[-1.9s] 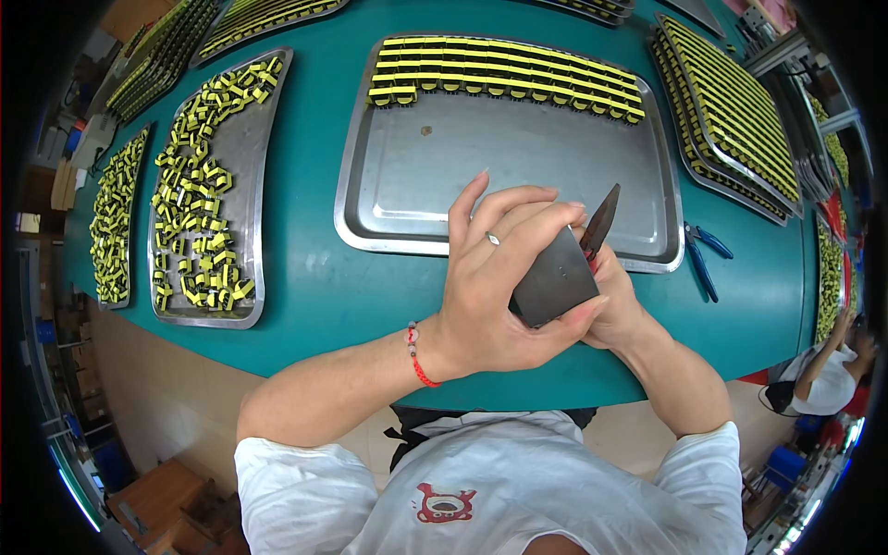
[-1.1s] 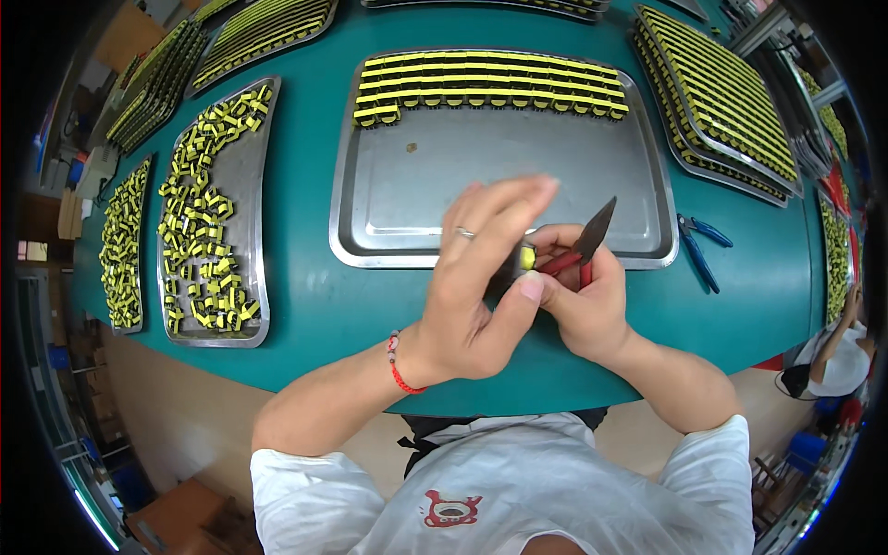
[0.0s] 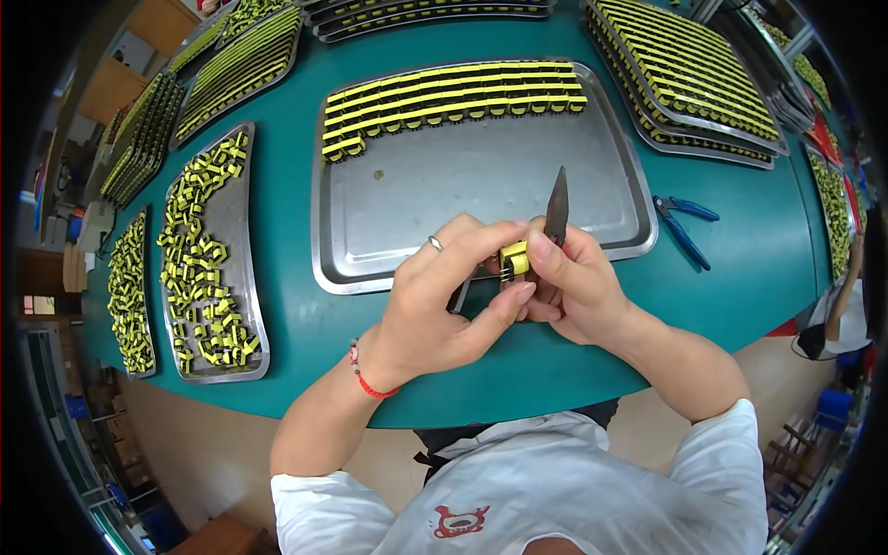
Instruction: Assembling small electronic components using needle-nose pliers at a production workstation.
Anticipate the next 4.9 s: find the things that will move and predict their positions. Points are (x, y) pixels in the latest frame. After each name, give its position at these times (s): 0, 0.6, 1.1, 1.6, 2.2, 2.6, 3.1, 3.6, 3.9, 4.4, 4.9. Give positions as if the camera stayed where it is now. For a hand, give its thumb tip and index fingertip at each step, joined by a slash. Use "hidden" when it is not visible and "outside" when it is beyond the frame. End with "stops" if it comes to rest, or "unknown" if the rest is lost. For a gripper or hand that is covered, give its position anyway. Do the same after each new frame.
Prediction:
red-handled needle-nose pliers: (554, 239) (553, 251) (505, 274) (497, 274) (503, 274) (502, 272) (493, 267) (519, 241) (545, 221) (525, 295) (515, 310)
dark gray flat gauge block: (461, 294) (409, 234) (273, 127) hidden hidden hidden hidden (295, 176) (433, 217) (422, 261) (440, 285)
small yellow and black transformer: (513, 259) (445, 208) (312, 104) (383, 147) (376, 140) stops
small yellow and black transformer: hidden hidden hidden hidden hidden hidden (219, 250) (333, 150) (468, 195) (462, 240) (464, 244)
left hand: (519, 286)/(526, 228) (465, 229)/(451, 191) (330, 117)/(318, 104) (389, 162)/(378, 141) (374, 150)/(362, 136) (352, 148)/(337, 140) (229, 262)/(221, 239) (346, 171)/(328, 144) (485, 215)/(468, 178) (481, 256)/(466, 208) (438, 229)/(498, 214)
right hand: (535, 234)/(513, 258) (520, 258)/(517, 274) (473, 292)/(487, 293) (470, 295)/(482, 290) (474, 291)/(487, 288) (471, 292)/(484, 290) (483, 285)/(481, 278) (502, 295)/(481, 257) (545, 277)/(523, 237) (541, 342)/(505, 327) (540, 352)/(494, 346)

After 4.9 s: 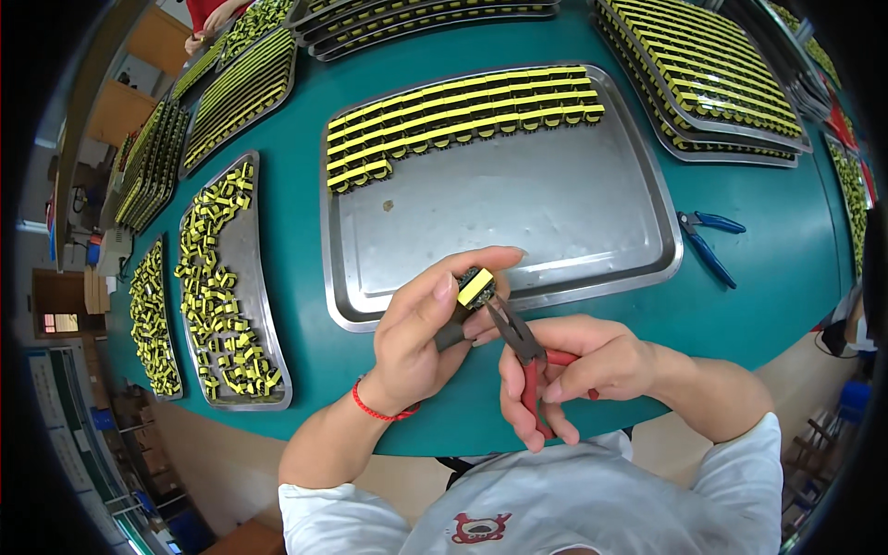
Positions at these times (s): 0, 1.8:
left hand: (444, 277)/(510, 250) (476, 293)/(486, 262)

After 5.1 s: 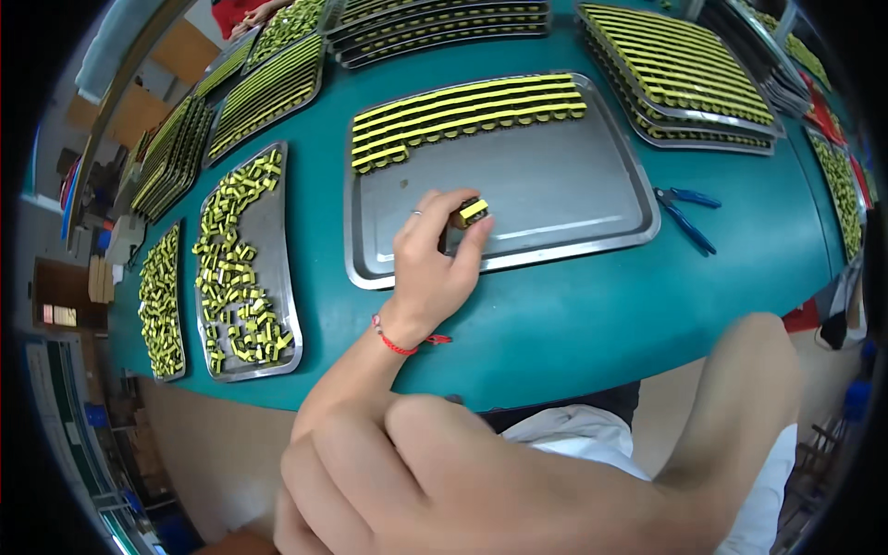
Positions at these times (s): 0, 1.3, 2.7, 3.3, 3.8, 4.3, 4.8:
red-handled needle-nose pliers: hidden (541, 293) (563, 256) (558, 272) (555, 274) (542, 265) (565, 242)
dark gray flat gauge block: hidden (471, 276) (471, 258) (473, 250) (482, 254) (486, 256) (477, 253)
small yellow and black transformer: (472, 211) (501, 239) (507, 241) (506, 264) (503, 269) (499, 264) (485, 252)
left hand: (483, 221)/(476, 200) (499, 249)/(504, 208) (524, 250)/(515, 230) (416, 209)/(523, 201) (446, 220)/(536, 209) (468, 217)/(534, 212) (487, 213)/(515, 195)
right hand: (433, 539)/(427, 538) (560, 337)/(529, 323) (526, 275)/(530, 233) (513, 285)/(512, 247) (505, 291)/(512, 254) (498, 289)/(503, 251) (525, 248)/(518, 226)

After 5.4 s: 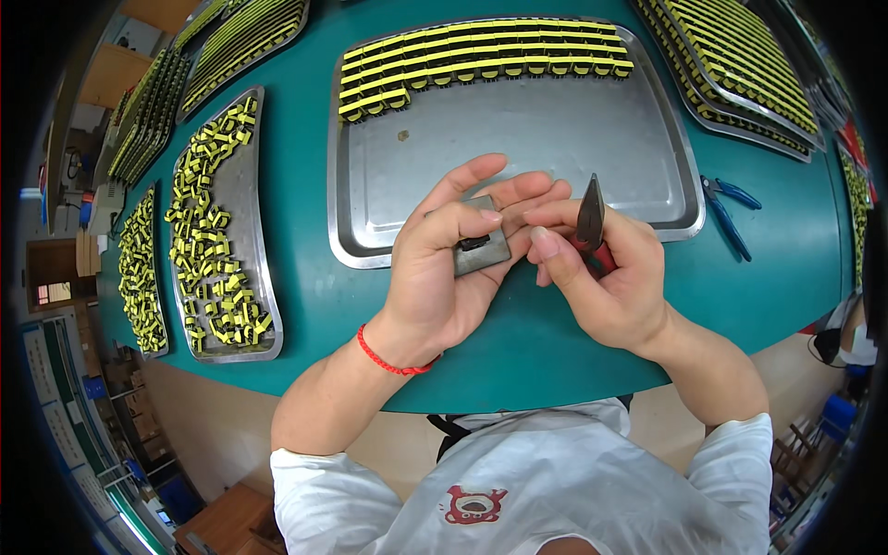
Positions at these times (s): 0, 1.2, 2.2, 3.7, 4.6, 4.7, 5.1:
red-handled needle-nose pliers: (587, 240) (574, 245) (546, 249) (585, 263) (534, 260) (535, 259) (633, 269)
dark gray flat gauge block: (476, 237) (470, 250) (500, 258) (516, 269) hidden hidden hidden
small yellow and black transformer: (473, 241) (487, 270) hidden hidden (512, 263) (512, 264) (591, 263)
left hand: (486, 207)/(502, 159) (534, 253)/(515, 158) (524, 271)/(518, 169) (575, 309)/(543, 200) (476, 228)/(529, 190) (472, 216)/(522, 189) (415, 138)/(453, 138)
right hand: (544, 243)/(533, 220) (534, 295)/(520, 244) (507, 282)/(497, 239) (535, 298)/(525, 253) (487, 284)/(495, 240) (487, 282)/(497, 236) (552, 276)/(591, 220)

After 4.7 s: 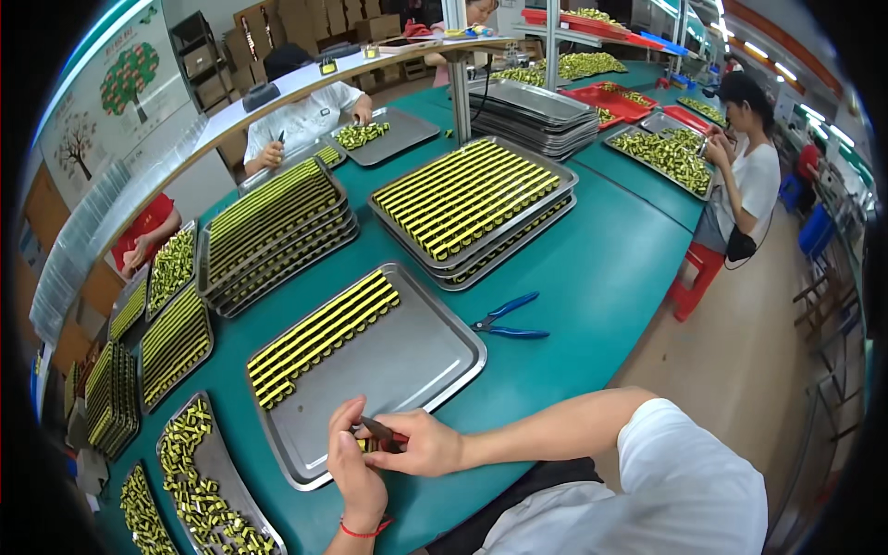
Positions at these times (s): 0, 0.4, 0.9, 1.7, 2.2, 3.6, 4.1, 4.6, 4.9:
red-handled needle-nose pliers: (390, 437) (408, 413) (407, 464) (305, 361) (299, 366) (384, 443) (386, 399) (416, 416) (410, 421)
dark gray flat gauge block: hidden hidden (324, 457) hidden hidden (197, 436) (347, 449) (368, 447) (337, 441)
small yellow and black transformer: (365, 444) (378, 414) (369, 438) (309, 368) hidden (296, 375) stops
small yellow and black transformer: hidden hidden hidden hidden hidden (211, 413) (379, 426) (385, 424) (350, 418)
left hand: (336, 431)/(361, 406) (294, 406)/(312, 399) (339, 443)/(358, 426) (280, 410)/(261, 412) (258, 402)/(247, 406) (218, 420)/(210, 412) (388, 434)/(374, 409) (397, 435)/(381, 413) (365, 423)/(346, 405)
right hand: (369, 460)/(364, 436) (380, 439)/(371, 406) (374, 457)/(363, 444) (312, 373)/(314, 360) (299, 378)/(303, 366) (400, 464)/(380, 461) (387, 414)/(372, 418) (399, 435)/(384, 415) (428, 447)/(406, 441)

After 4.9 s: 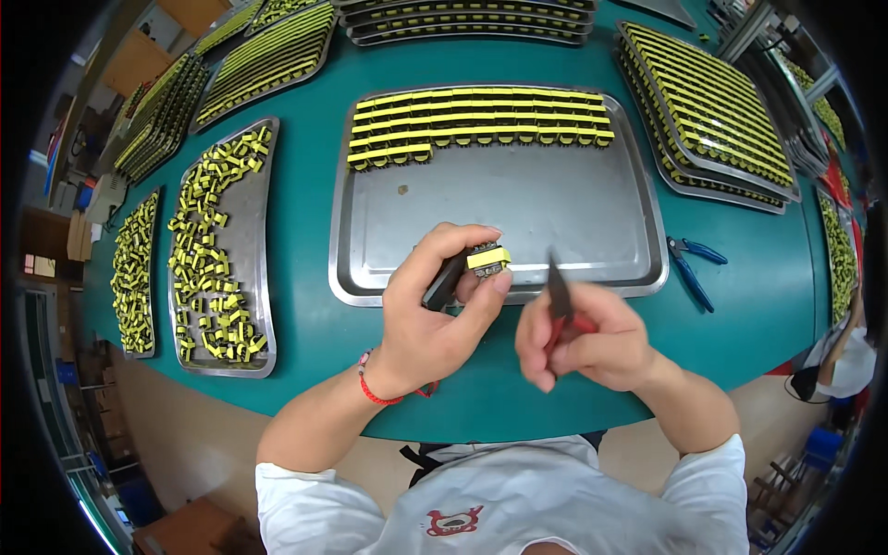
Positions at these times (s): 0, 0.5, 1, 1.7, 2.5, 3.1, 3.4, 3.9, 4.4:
red-handled needle-nose pliers: (562, 315) (523, 340) (518, 339) (521, 332) (522, 333) (560, 314) (560, 327) (558, 322) (546, 306)
dark gray flat gauge block: (445, 280) (439, 304) (441, 311) (444, 306) (446, 302) (471, 304) (461, 284) (482, 305) (485, 302)
small yellow and black transformer: (487, 259) (489, 273) (487, 273) (492, 274) (496, 272) (511, 285) (501, 309) (502, 311) (499, 302)
left hand: (502, 278)/(496, 239) (486, 286)/(494, 248) (477, 280)/(493, 251) (487, 282)/(499, 251) (491, 285)/(502, 254) (518, 293)/(519, 280) (399, 231)/(495, 214) (426, 272)/(541, 246) (464, 257)/(540, 246)
right hand: (559, 362)/(540, 338) (547, 388)/(502, 372) (541, 386)/(502, 373) (541, 383)/(508, 371) (549, 385)/(514, 377) (515, 309)/(539, 269) (510, 336)/(515, 285) (505, 335)/(515, 294) (502, 326)/(508, 286)

